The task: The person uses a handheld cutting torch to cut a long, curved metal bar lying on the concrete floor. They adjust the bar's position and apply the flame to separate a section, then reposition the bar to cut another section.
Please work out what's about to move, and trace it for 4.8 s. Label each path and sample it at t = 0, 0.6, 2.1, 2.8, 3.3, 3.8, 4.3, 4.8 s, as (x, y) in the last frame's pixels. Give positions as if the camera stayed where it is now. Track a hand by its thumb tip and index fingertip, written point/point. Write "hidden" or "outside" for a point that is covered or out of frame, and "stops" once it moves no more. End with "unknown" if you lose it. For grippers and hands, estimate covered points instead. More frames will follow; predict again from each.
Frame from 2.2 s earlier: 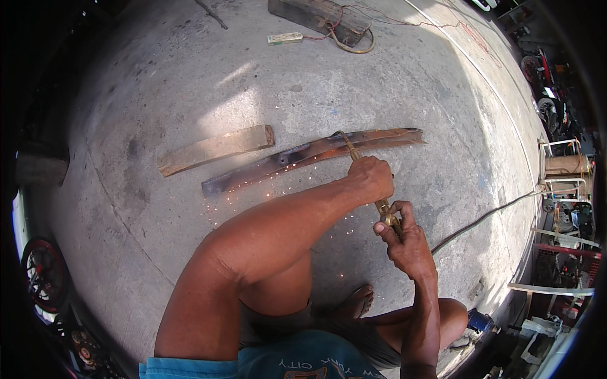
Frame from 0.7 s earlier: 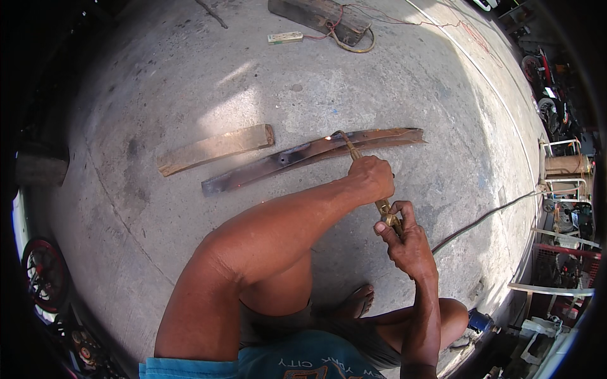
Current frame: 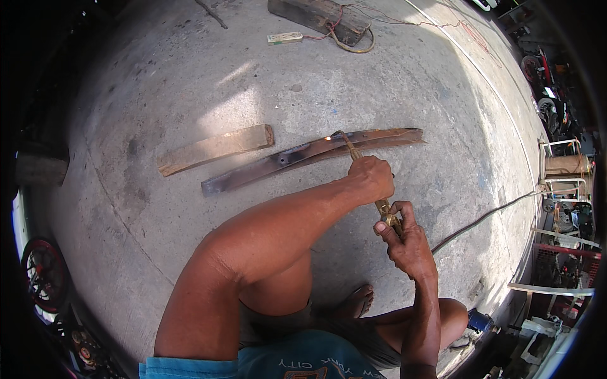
brass cutting torch: (357, 156) (356, 156) (356, 154) (393, 144) (515, 143) (459, 165) (411, 157) (408, 166)
left hand: (381, 191)/(375, 186) (381, 190)/(375, 186) (377, 191)/(369, 187) (404, 181)/(399, 171) (461, 222)/(466, 207) (456, 222)/(457, 206) (267, 240)/(260, 246) (262, 299)/(260, 304)
right hand: (380, 224)/(392, 212) (379, 224)/(390, 213) (375, 226)/(391, 215) (394, 222)/(417, 200) (524, 181)/(513, 181) (466, 202)/(454, 202) (419, 186)/(406, 190) (413, 197)/(401, 199)

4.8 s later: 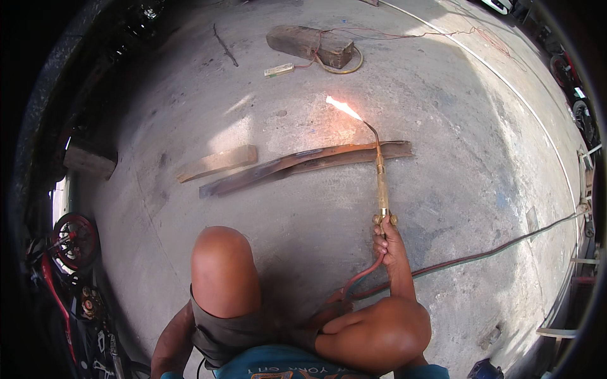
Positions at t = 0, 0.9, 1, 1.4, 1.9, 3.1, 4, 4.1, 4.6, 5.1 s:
brass cutting torch: (382, 180) (429, 183) (431, 181) (427, 167) (439, 162) (437, 167) (431, 171) (430, 168) (427, 160) (425, 160)
short wooden plank: (218, 162) (218, 162) (218, 162) (218, 162) (218, 162) (215, 163) (280, 181) (281, 179) (284, 178) (286, 183)
left hand: (233, 295)/(232, 301) (253, 281)/(255, 286) (254, 282)/(257, 286) (255, 277)/(260, 281) (192, 200)/(195, 207) (177, 190)/(174, 173) (245, 231)/(238, 223) (247, 232)/(240, 225) (271, 212)/(260, 183) (271, 218)/(269, 189)
right hand: (387, 214)/(376, 217) (428, 230)/(427, 218) (432, 228)/(430, 217) (438, 213)/(428, 212) (450, 210)/(441, 211) (438, 211)/(431, 208) (425, 218)/(429, 205) (426, 217)/(431, 204) (427, 212)/(431, 199) (424, 211)/(428, 198)

